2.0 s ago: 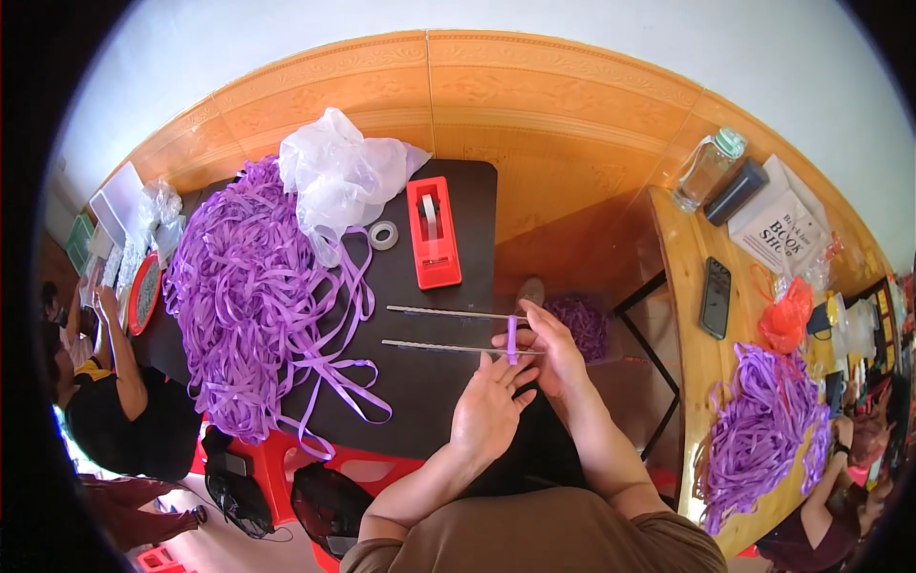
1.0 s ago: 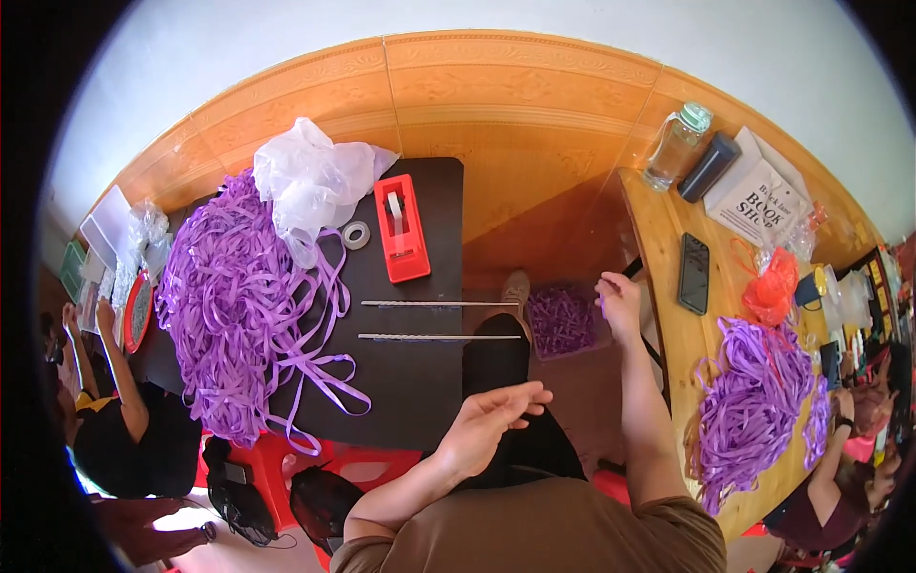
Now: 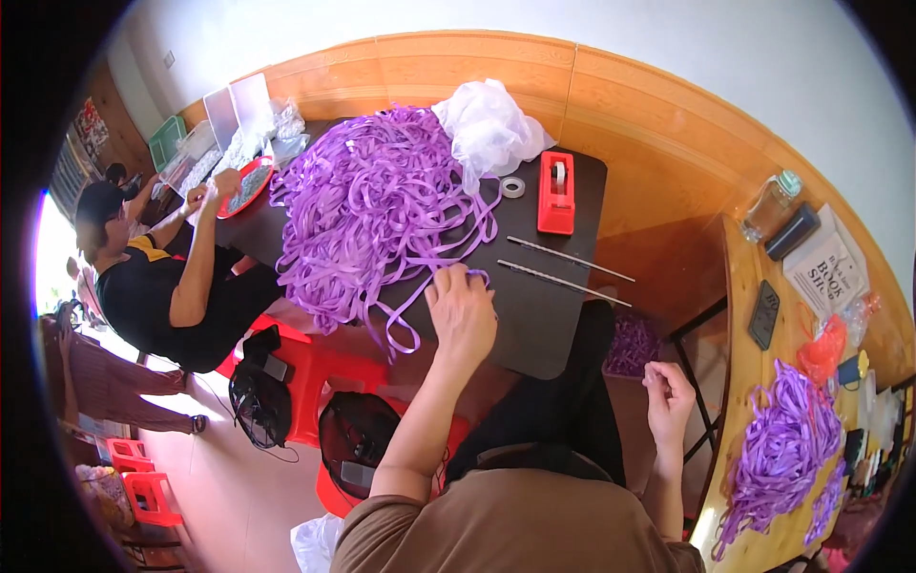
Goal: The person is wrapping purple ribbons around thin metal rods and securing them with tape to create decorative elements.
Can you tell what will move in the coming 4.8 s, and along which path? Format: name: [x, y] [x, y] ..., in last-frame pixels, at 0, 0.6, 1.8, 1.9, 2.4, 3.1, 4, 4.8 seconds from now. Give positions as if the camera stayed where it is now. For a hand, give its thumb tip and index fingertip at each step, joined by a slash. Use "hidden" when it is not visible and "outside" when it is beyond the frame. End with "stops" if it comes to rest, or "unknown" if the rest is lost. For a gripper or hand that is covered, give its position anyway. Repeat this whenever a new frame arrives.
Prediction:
long purple ribbon loop: hidden hidden [378, 47] [385, 48] [422, 85] [584, 119] [601, 198] [553, 252]
left hand: [488, 297]/[480, 281] [460, 272]/[452, 262] outside outside outside [361, 110]/[357, 113] [492, 200]/[495, 217] [392, 168]/[409, 171]
right hand: [652, 375]/[653, 369] [639, 368]/[639, 363] [620, 323]/[618, 317] [618, 319]/[616, 313] [451, 164]/[452, 135] [639, 76]/[613, 81] [690, 192]/[665, 196] [653, 252]/[613, 232]

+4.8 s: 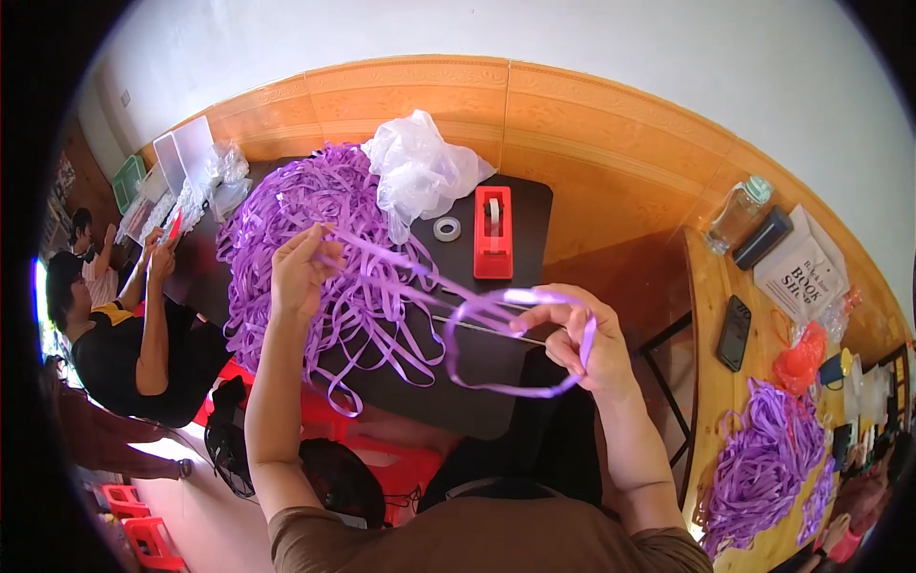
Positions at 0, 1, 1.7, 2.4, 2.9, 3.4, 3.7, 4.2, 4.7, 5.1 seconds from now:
long purple ribbon loop: [479, 312] [625, 402] [571, 422] [591, 392] [587, 392] [549, 376] [549, 364] [546, 376] [554, 376] [582, 386]
left hand: [312, 227]/[331, 228] [594, 428]/[607, 430] [573, 404]/[587, 426] [580, 399]/[588, 402] [579, 396]/[599, 403] [539, 344]/[563, 333] [550, 352]/[555, 294] [530, 341]/[549, 295] [548, 355]/[556, 294] [571, 388]/[589, 347]
right hand: [589, 311]/[542, 289] [682, 346]/[674, 335] [586, 430]/[578, 399] [602, 384]/[603, 376] [594, 383]/[592, 381] [575, 399]/[575, 397] [562, 430]/[562, 425] [562, 441]/[564, 428] [564, 448]/[564, 435] [586, 423]/[591, 405]

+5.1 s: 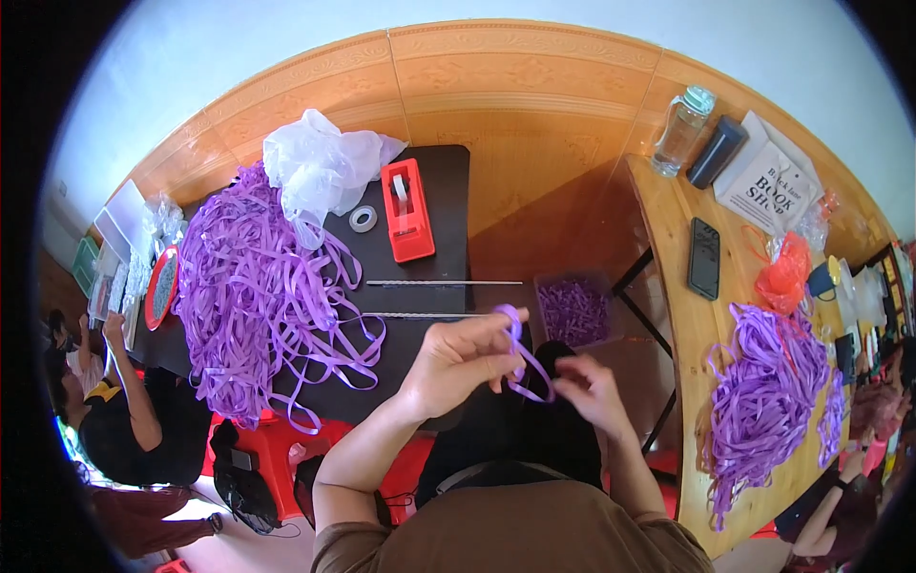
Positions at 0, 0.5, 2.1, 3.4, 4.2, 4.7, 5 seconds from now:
long purple ribbon loop: [524, 358] [526, 387] [533, 376] [517, 383] [524, 380] [515, 396] [549, 372]
left hand: [512, 362]/[523, 312] [525, 401]/[537, 386] [520, 394]/[531, 368] [520, 372]/[525, 384] [525, 368]/[532, 375] [525, 389]/[538, 383] [539, 389]/[548, 385]
right hand: [557, 387]/[559, 367] [547, 392]/[543, 380] [548, 372]/[544, 369] [535, 383]/[534, 364] [544, 369]/[540, 357] [562, 360]/[553, 347] [574, 348]/[569, 339]

